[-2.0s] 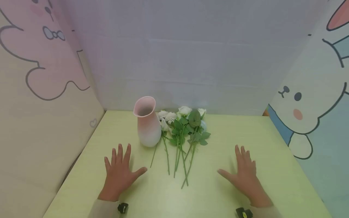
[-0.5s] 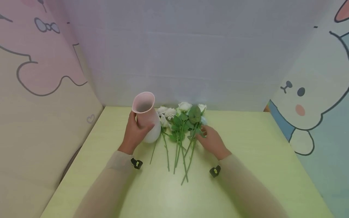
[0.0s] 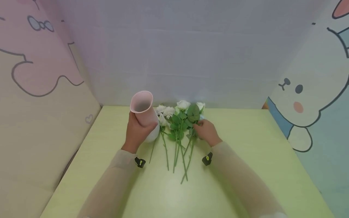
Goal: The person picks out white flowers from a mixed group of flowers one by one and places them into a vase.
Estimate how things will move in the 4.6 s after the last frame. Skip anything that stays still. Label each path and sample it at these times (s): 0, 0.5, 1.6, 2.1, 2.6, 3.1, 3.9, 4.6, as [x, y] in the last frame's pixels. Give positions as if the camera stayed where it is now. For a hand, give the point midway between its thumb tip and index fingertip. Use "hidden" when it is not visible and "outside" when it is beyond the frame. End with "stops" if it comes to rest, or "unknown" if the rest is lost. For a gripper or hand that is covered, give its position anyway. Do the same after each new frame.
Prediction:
small white rose with dark leaves: [195, 119] [194, 119] [194, 114] [192, 110] [188, 107] [184, 99] [191, 84] [190, 71]
right hand: [195, 124] [194, 125] [191, 120] [188, 118] [184, 116] [179, 110] [184, 92] [180, 78]

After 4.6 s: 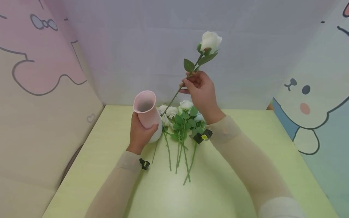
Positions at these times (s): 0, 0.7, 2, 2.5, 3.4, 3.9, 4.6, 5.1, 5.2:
small white rose with dark leaves: [193, 70] [190, 59] [183, 77] [179, 80] [177, 85] [174, 86] [169, 87] [165, 89] [163, 91]
right hand: [184, 78] [179, 68] [173, 82] [169, 86] [166, 91] [164, 91] [160, 93] [156, 96] [156, 97]

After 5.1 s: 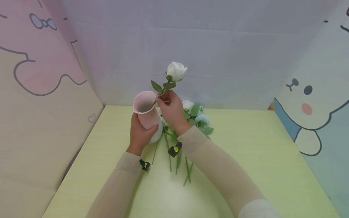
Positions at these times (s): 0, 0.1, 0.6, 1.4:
small white rose with dark leaves: [165, 90] [163, 91] [162, 99] [162, 98]
right hand: [156, 96] [156, 98] [156, 102] [170, 107]

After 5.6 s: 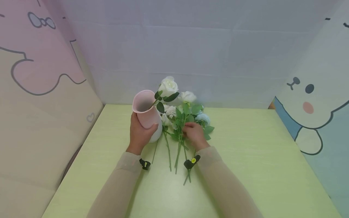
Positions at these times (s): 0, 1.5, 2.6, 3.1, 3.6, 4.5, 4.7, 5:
large white rose with long stem: [185, 117] [186, 106] [194, 98] [204, 92] [211, 83] [209, 74] [206, 73] [202, 71]
right hand: [182, 126] [180, 116] [186, 105] [195, 97] [201, 87] [196, 79] [194, 78] [189, 77]

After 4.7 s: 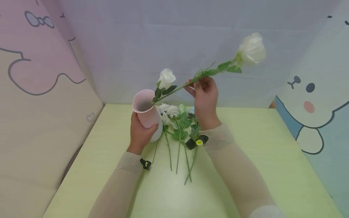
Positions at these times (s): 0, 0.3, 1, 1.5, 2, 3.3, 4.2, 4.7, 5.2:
large white rose with long stem: [208, 73] [203, 71] [192, 71] [184, 73] [173, 75] [157, 79] [139, 95] stops
right hand: [195, 78] [190, 77] [179, 78] [172, 81] [163, 85] [152, 91] [160, 96] [174, 103] [181, 112]

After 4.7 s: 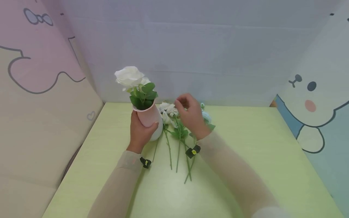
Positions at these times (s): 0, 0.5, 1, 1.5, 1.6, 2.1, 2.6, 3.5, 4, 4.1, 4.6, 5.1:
ruffled white flower with bud: [177, 122] [177, 122] [177, 122] [177, 122] [177, 122] [177, 122] [176, 121] [177, 119] [177, 117] [178, 117] [178, 112] [177, 107]
right hand: [174, 102] [181, 111] [181, 119] [181, 123] [181, 124] [179, 126] [177, 126] [176, 126] [175, 124] [175, 123] [175, 119] [176, 113]

